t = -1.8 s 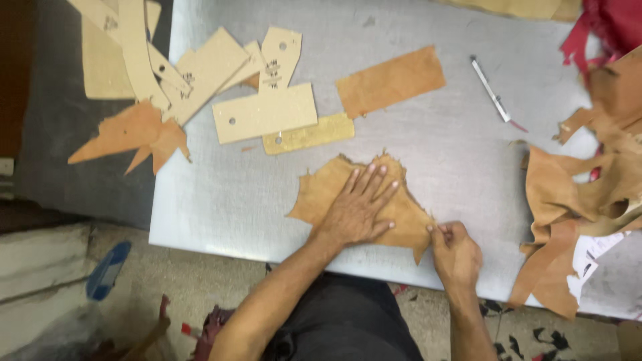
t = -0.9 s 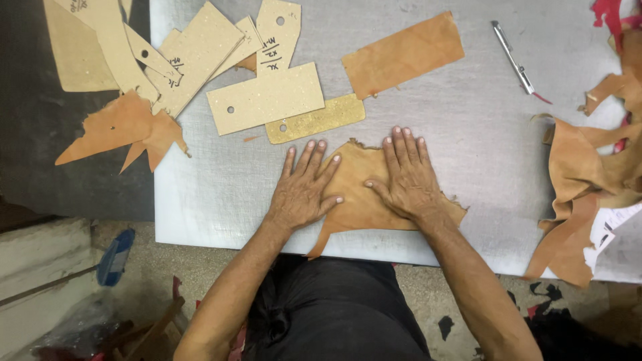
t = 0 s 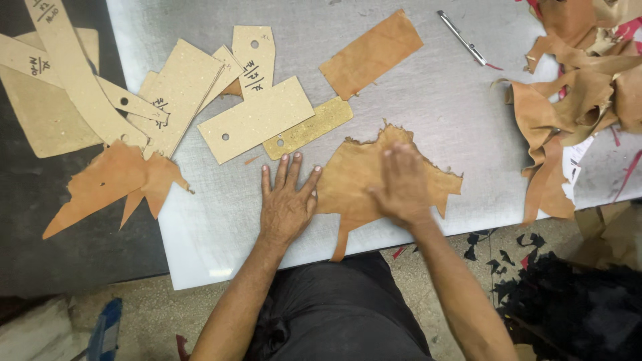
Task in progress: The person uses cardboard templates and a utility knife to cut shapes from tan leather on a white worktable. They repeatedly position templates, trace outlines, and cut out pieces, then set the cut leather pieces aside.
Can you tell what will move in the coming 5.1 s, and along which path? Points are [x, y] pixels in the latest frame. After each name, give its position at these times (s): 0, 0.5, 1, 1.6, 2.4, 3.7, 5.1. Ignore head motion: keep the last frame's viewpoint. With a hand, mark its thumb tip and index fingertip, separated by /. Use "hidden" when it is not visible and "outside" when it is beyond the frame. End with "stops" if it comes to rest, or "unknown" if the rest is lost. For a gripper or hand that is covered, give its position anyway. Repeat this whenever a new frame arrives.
tapered cardboard template with hole: [255, 65] [255, 65] [255, 65] [255, 65] [252, 70] [354, 187] [395, 195]
rectangular cardboard template with hole: [256, 119] [256, 119] [256, 119] [250, 98] [190, 106] stops
left hand: [314, 193]/[318, 168] [314, 197]/[317, 170] [297, 180]/[291, 152] [261, 149]/[226, 122] [266, 121]/[240, 105] [306, 209]/[309, 205] [345, 225]/[340, 213]
right hand: [365, 187]/[385, 148] [427, 169]/[445, 148] [432, 167]/[446, 155] [429, 152]/[444, 141] [449, 165]/[463, 147] [446, 172]/[448, 163] [425, 199]/[426, 192]

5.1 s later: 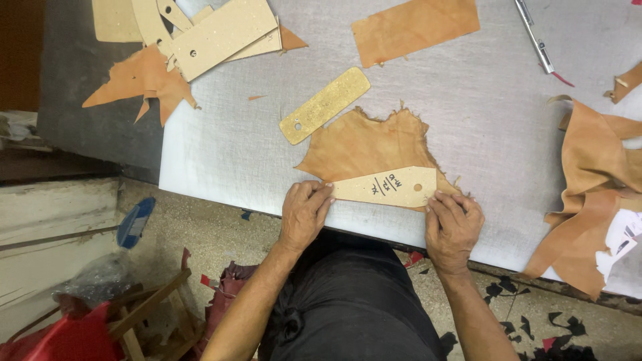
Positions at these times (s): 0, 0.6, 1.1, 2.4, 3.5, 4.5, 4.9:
irregular tan leather piece: [369, 150] [369, 150] [369, 150] [372, 149] [393, 163] stops
tapered cardboard template with hole: [389, 187] [388, 185] [390, 197] [448, 172] [512, 149] [496, 136] [487, 137]
large rounded yellowish template: [115, 18] [115, 18] [115, 18] [115, 18] outside [263, 117] [357, 163]
left hand: [333, 199]/[331, 185] [330, 199]/[329, 178] [332, 197]/[337, 184] [374, 222]/[396, 181] [142, 32]/[99, 24] [258, 168]/[259, 153] [354, 217]/[358, 209]
right hand: [429, 207]/[432, 200] [428, 206]/[433, 198] [421, 212]/[447, 200] [466, 212]/[467, 203] [522, 178]/[528, 171] [506, 175]/[507, 175] [499, 173]/[501, 171]

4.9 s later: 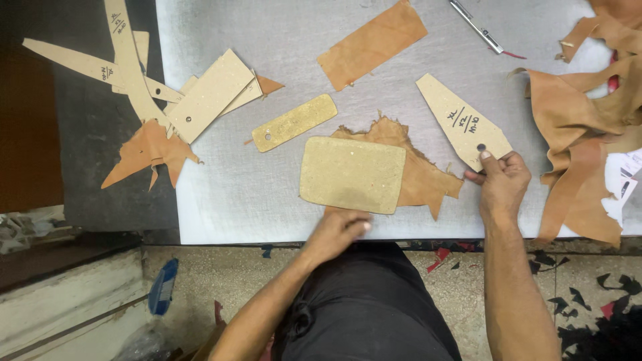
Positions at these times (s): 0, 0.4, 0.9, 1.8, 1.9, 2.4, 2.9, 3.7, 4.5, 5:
tapered cardboard template with hole: [463, 122] [459, 123] [457, 136] [387, 186] stops
large rounded yellowish template: [352, 175] [353, 174] [256, 152] [246, 152] stops
silver utility knife: [476, 26] [476, 26] [476, 26] [476, 26] [476, 26] [476, 26] [476, 26] [476, 26] [448, 28] [429, 118]
left hand: [363, 225]/[365, 218] [329, 195]/[301, 170] [230, 186]/[225, 184] [343, 217]/[341, 207] [344, 218]/[341, 209] [342, 216]/[340, 207] [344, 218]/[342, 205] [339, 219]/[339, 208] [373, 261]/[373, 249] [396, 255]/[386, 229]
right hand: [485, 152]/[487, 149] [486, 154]/[487, 149] [488, 164]/[485, 158] [430, 199]/[432, 186] [430, 201]/[433, 189] [426, 201]/[428, 192] [427, 201]/[428, 192] [423, 204]/[426, 195] [464, 39]/[458, 27] [436, 132]/[432, 122]

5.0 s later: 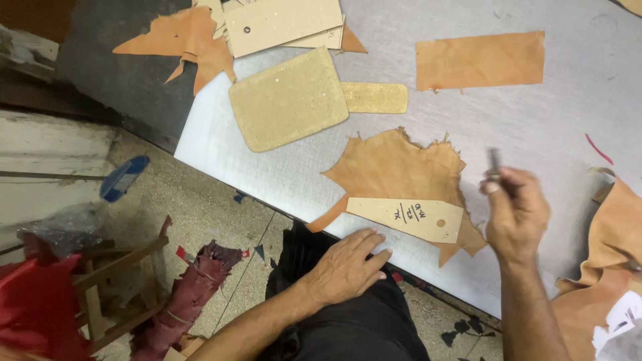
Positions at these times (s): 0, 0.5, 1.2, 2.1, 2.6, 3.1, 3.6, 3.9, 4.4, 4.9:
tapered cardboard template with hole: [409, 216] [408, 216] [406, 217] [403, 214] [419, 218] [417, 219] [421, 221] [416, 221] [408, 218] [409, 217]
silver utility knife: [495, 170] [372, 200] [457, 209] [456, 265] [489, 270] [354, 229] [354, 235] [367, 225] [419, 244] [477, 247]
left hand: [382, 277]/[386, 250] [398, 275]/[390, 225] [388, 261]/[394, 224] [417, 247]/[444, 221] [411, 220]/[405, 211] [401, 210]/[413, 211] [380, 207]/[420, 216] [377, 213]/[418, 215] [362, 199]/[404, 213] [362, 210]/[404, 208]
right hand: [488, 186]/[491, 173] [393, 219]/[378, 194] [476, 233]/[461, 209] [447, 282]/[455, 264] [495, 295]/[497, 278] [352, 241]/[361, 226] [360, 254]/[362, 236] [382, 250]/[372, 224] [437, 265]/[421, 241] [506, 269]/[478, 239]

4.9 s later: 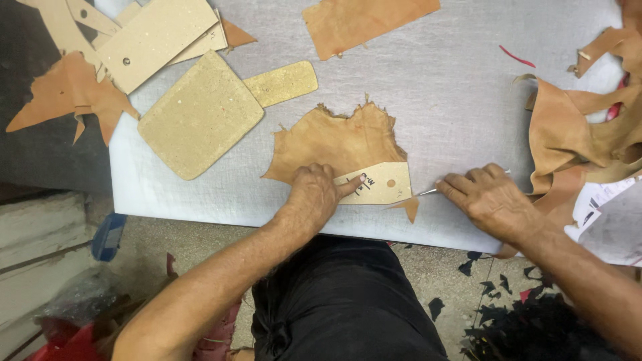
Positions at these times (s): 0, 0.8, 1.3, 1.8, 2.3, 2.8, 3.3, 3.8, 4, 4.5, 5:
tapered cardboard template with hole: [363, 185] [235, 101] [240, 106] [350, 151] [346, 153] [346, 151] [339, 152] [339, 151] [339, 150] [345, 147] [350, 150]
silver utility knife: [435, 190] [400, 191] [456, 149] [370, 184] [376, 179] [374, 185] [379, 120] [395, 115] [406, 157] [386, 182] [394, 183]
tapered tan leather cutout: hidden [358, 191] [527, 94] stops
left hand: [319, 193]/[359, 176] [219, 143]/[221, 127] [225, 141]/[214, 126] [324, 160]/[325, 140] [289, 183]/[290, 171] [289, 180]/[291, 169] [385, 203]/[378, 154] [385, 208]/[375, 156] [385, 205]/[372, 152] [291, 177]/[295, 163] [291, 180]/[294, 173]
right hand: [472, 199]/[439, 180] [408, 195]/[416, 188] [451, 146]/[456, 143] [382, 189]/[378, 164] [384, 186]/[384, 159] [384, 185]/[387, 162] [399, 126]/[393, 106] [411, 115]/[404, 106] [414, 148]/[404, 135] [396, 175]/[392, 154] [397, 174]/[396, 156]

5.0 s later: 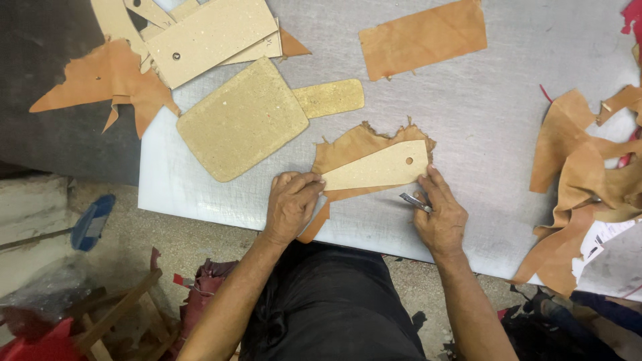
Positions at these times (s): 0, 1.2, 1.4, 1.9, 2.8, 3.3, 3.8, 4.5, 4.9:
tapered cardboard template with hole: [379, 167] [373, 174] [372, 171] [370, 166] [389, 168] [396, 169] [397, 168] [379, 169] [358, 137]
silver utility knife: [416, 204] [392, 149] [424, 142] [430, 156] [361, 213] [335, 207] [380, 192] [441, 173] [427, 178]
left hand: [318, 191]/[322, 184] [397, 212]/[388, 172] [395, 204]/[391, 164] [370, 182]/[404, 153] [371, 170]/[372, 165] [375, 170]/[382, 165] [357, 178]/[390, 163] [315, 188]/[372, 167] [323, 169]/[336, 137]
right hand: [420, 195]/[422, 178] [420, 159]/[398, 141] [458, 153]/[434, 137] [435, 172]/[433, 154] [366, 233]/[368, 215] [338, 227]/[337, 205] [357, 209]/[343, 191] [470, 175]/[445, 164] [432, 181]/[435, 166]

